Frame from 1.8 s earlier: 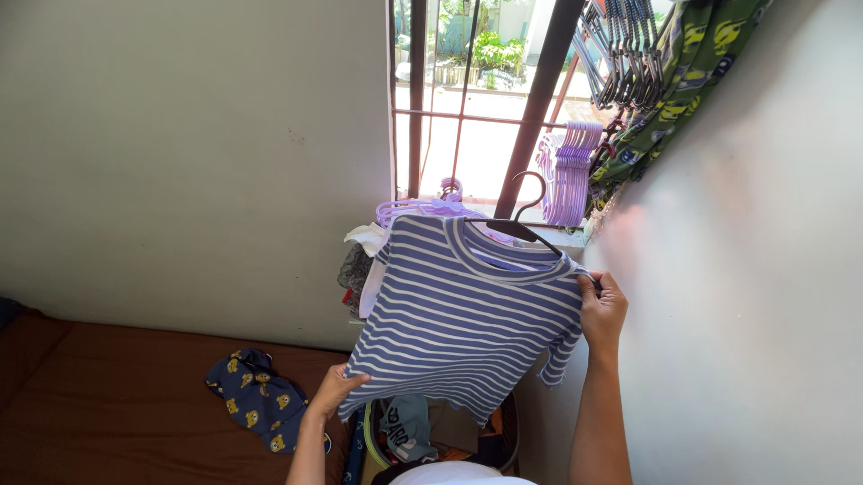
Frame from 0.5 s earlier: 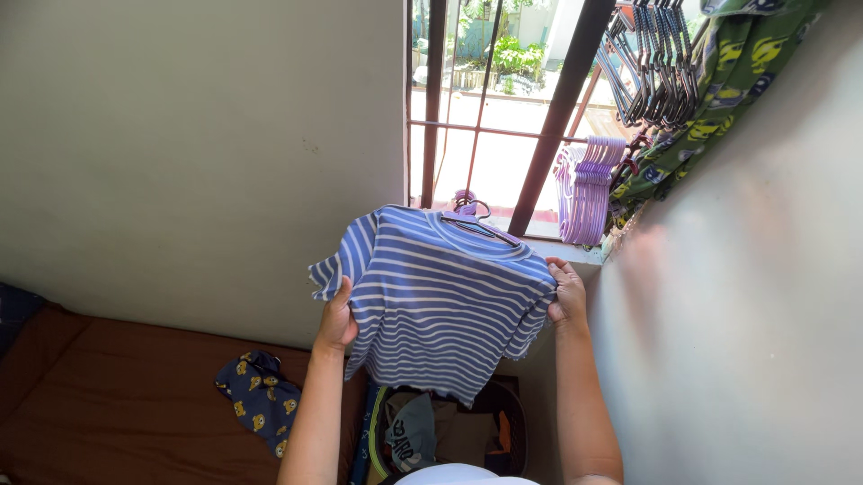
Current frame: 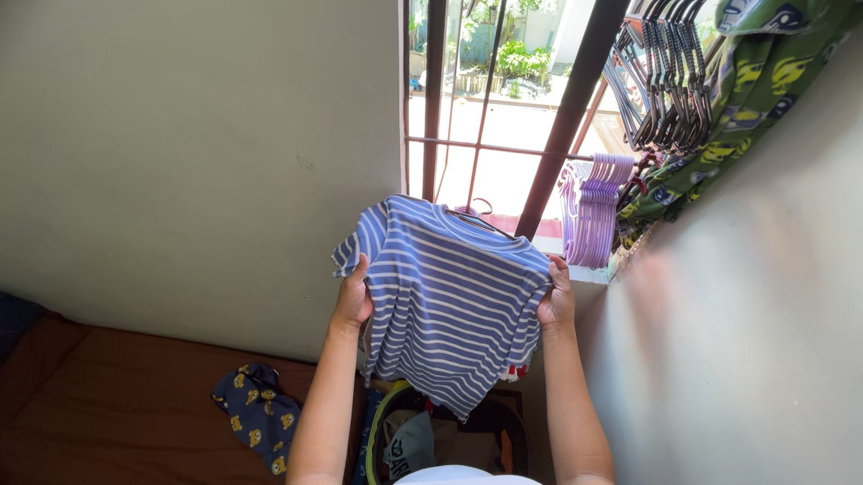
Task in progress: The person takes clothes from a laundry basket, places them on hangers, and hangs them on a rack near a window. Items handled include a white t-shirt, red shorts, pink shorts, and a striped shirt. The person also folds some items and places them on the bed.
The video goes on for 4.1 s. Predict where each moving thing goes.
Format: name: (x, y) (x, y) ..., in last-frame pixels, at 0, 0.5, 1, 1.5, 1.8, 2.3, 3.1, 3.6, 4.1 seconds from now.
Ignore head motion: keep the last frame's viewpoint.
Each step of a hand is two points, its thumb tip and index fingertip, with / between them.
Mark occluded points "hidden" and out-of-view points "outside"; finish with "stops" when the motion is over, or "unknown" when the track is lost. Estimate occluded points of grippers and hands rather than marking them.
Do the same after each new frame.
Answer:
blue and white striped t-shirt with hanger: (448, 303) (440, 312) (440, 316) (432, 350) (435, 343) (442, 334) stops
left hand: (360, 253)/(383, 246) (352, 300)/(368, 295) (374, 364)/(381, 348) (347, 431)/(355, 421) (342, 450)/(345, 446) (319, 467)/(325, 460) outside outside outside
right hand: (554, 262)/(554, 257) (543, 273)/(522, 271) (506, 352)/(493, 343) (508, 415)/(504, 378) (512, 415)/(505, 393) (528, 459)/(525, 444) outside outside outside

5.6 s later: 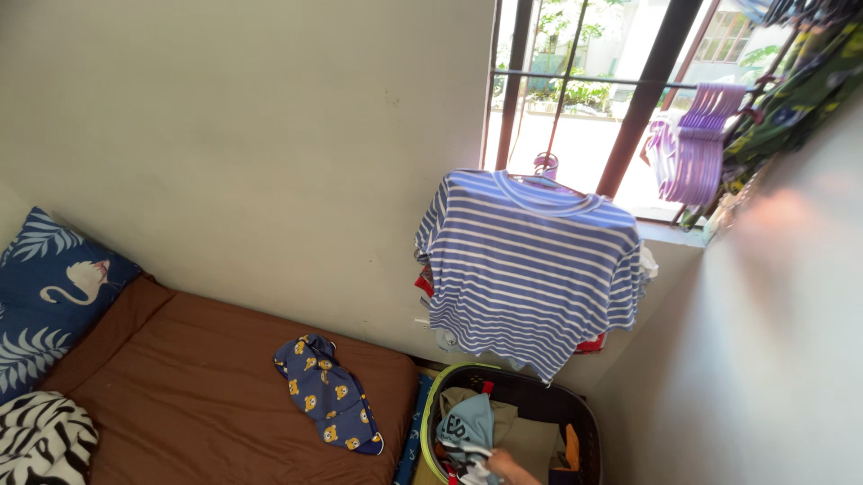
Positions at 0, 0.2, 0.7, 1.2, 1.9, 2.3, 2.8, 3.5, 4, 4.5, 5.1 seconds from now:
light blue and white printed jersey: (467, 436) (470, 454) (469, 407) (477, 406) (460, 426) (445, 453) outside outside (468, 479) (468, 472) outside
khaki garment: (523, 438) (523, 438) (523, 438) (523, 438) (523, 438) (523, 438) (523, 438) (523, 438) (523, 438) (501, 449) (503, 473)
left hand: (433, 475)/(436, 466) (437, 470)/(440, 459) (464, 428)/(447, 382) (445, 342)/(460, 351) (460, 400)/(456, 387) (446, 431)/(446, 417) (456, 460)/(459, 443) (446, 470)/(448, 453) (464, 472)/(466, 460) (472, 480)/(468, 470) outside/(475, 458)
right hand: (471, 454)/(471, 446) (473, 432)/(469, 424) (490, 365)/(477, 357) (521, 342)/(509, 319) (488, 397)/(467, 384) (557, 452)/(543, 430) outside outside (507, 471)/(504, 464) (488, 431)/(499, 411) (485, 475)/(480, 455)

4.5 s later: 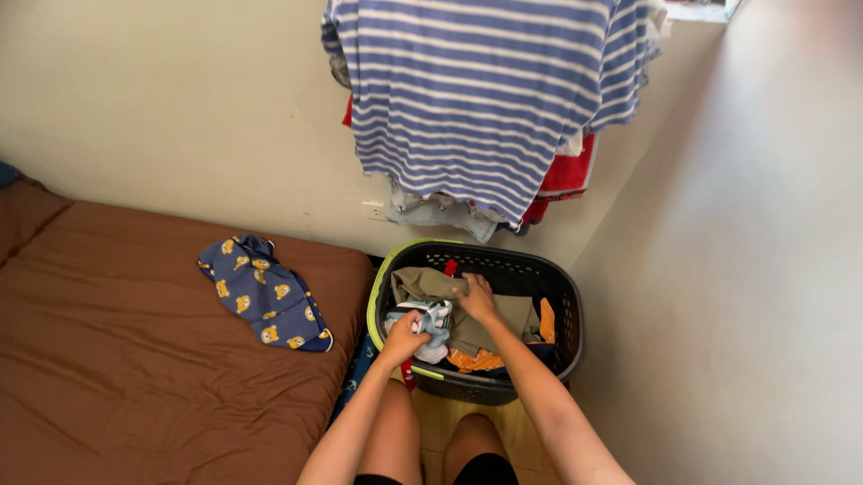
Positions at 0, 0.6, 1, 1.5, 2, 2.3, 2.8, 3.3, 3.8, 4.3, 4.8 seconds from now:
light blue and white printed jersey: (426, 327) (435, 346) (435, 346) (424, 326) (436, 354) (430, 372) (430, 372) (423, 368) (423, 366) (439, 365) (440, 366)
khaki garment: (465, 307) (467, 323) (466, 334) (471, 321) (467, 329) (470, 329) (471, 306) (289, 290) (299, 352) stops
black garment: (506, 280) (506, 280) (506, 280) (506, 280) (506, 280) (506, 280) (506, 280) (506, 280) (506, 280) (481, 285) (489, 293)
left hand: (431, 334)/(426, 325) (420, 346)/(432, 303) (428, 337)/(432, 322) (409, 309)/(403, 294) (420, 358)/(425, 317) (445, 350)/(442, 293) (415, 308)/(410, 294) (285, 292)/(265, 284) (331, 297)/(307, 294) (464, 355)/(458, 331) (449, 328)/(443, 334)
right hand: (450, 289)/(462, 269) (446, 327)/(439, 308) (449, 351)/(442, 328) (499, 325)/(513, 307) (494, 320)/(497, 298) (492, 317)/(496, 290) (478, 332)/(491, 289) (431, 375)/(426, 340) (439, 365)/(438, 345) (492, 313)/(496, 283) (512, 261)/(511, 258)

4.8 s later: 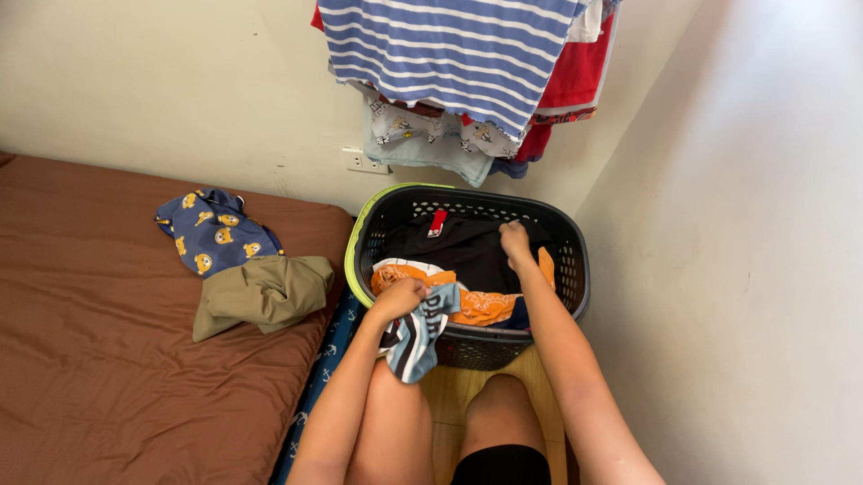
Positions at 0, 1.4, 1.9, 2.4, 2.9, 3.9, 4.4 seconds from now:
light blue and white printed jersey: (419, 330) (387, 249) (410, 237) (375, 214) (229, 177) (198, 370) (217, 381)
orange patterned bandana: (475, 304) (456, 298) (464, 282) (412, 262) (288, 231) (253, 345) (291, 355)
white cloth with thin dark stripes: (407, 265) hidden hidden (423, 255) (339, 205) (161, 386) (167, 387)
black garment: (472, 251) (458, 238) stops
left hand: (429, 290)/(423, 296) (349, 240)/(351, 235) (432, 281)/(432, 231) (377, 235)/(362, 222) (221, 226)/(229, 213) (236, 356)/(208, 340) (288, 315)/(248, 293)
right hand: (498, 221)/(497, 220) (447, 292)/(446, 269) (441, 250)/(434, 238) (464, 239)/(468, 232) (462, 269)/(465, 250) (332, 311)/(324, 292) (397, 291)/(383, 285)

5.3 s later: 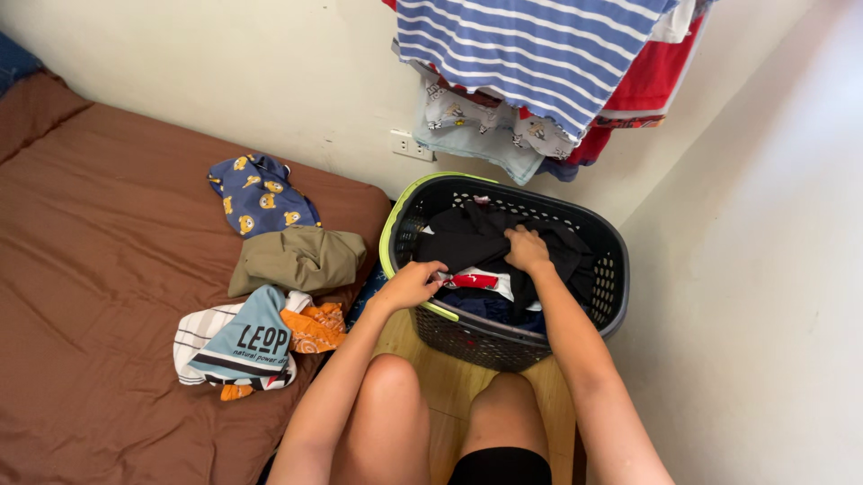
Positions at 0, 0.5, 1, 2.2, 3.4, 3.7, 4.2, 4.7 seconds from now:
black garment: (485, 242) (487, 260) (455, 262) (320, 239) (309, 235) stops
white towel with blue stripes: (496, 283) (496, 283) (496, 283) (490, 269) (513, 241) (489, 257) (489, 240) (525, 235)
left hand: (439, 283)/(446, 269) (461, 287)/(438, 229) (431, 265)/(427, 245) (315, 262)/(311, 232) (472, 265)/(474, 248) (487, 254)/(483, 235) (443, 257)/(440, 238) (484, 276)/(483, 226)
right hand: (510, 259)/(505, 230) (498, 242)/(498, 237) (506, 220)/(498, 212) (508, 281)/(520, 245) (544, 217)/(541, 223) (512, 233)/(499, 237) (550, 212)/(534, 211) (556, 210)/(544, 208)

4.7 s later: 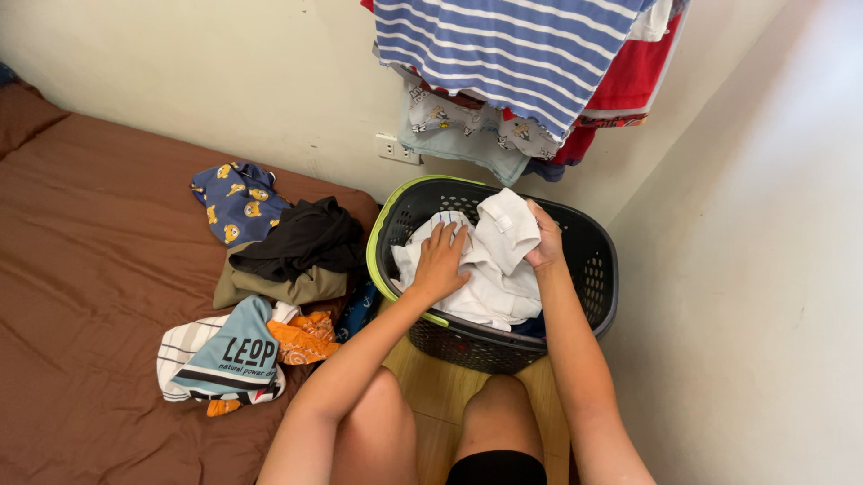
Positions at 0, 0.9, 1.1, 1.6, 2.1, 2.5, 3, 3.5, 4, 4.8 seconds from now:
white towel with blue stripes: (504, 232) (396, 221) (331, 254) (209, 377) (198, 362) (198, 362) (198, 362) (198, 362) hidden hidden
white collared garment: (472, 286) (472, 286) (472, 286) (465, 276) (456, 271) (430, 227) outside hidden hidden hidden
left hand: (466, 274)/(461, 224) (354, 203)/(347, 194) (258, 216)/(234, 220) (225, 330)/(201, 321) (346, 266)/(347, 249) (390, 242)/(394, 229) (436, 114)/(422, 80) outside outside outside
right hand: (534, 205)/(521, 203) (490, 211)/(482, 217) (475, 218)/(469, 224) (444, 276)/(420, 265) (457, 294)/(437, 277) (458, 215)/(459, 220) (450, 48)/(441, 60) outside outside outside

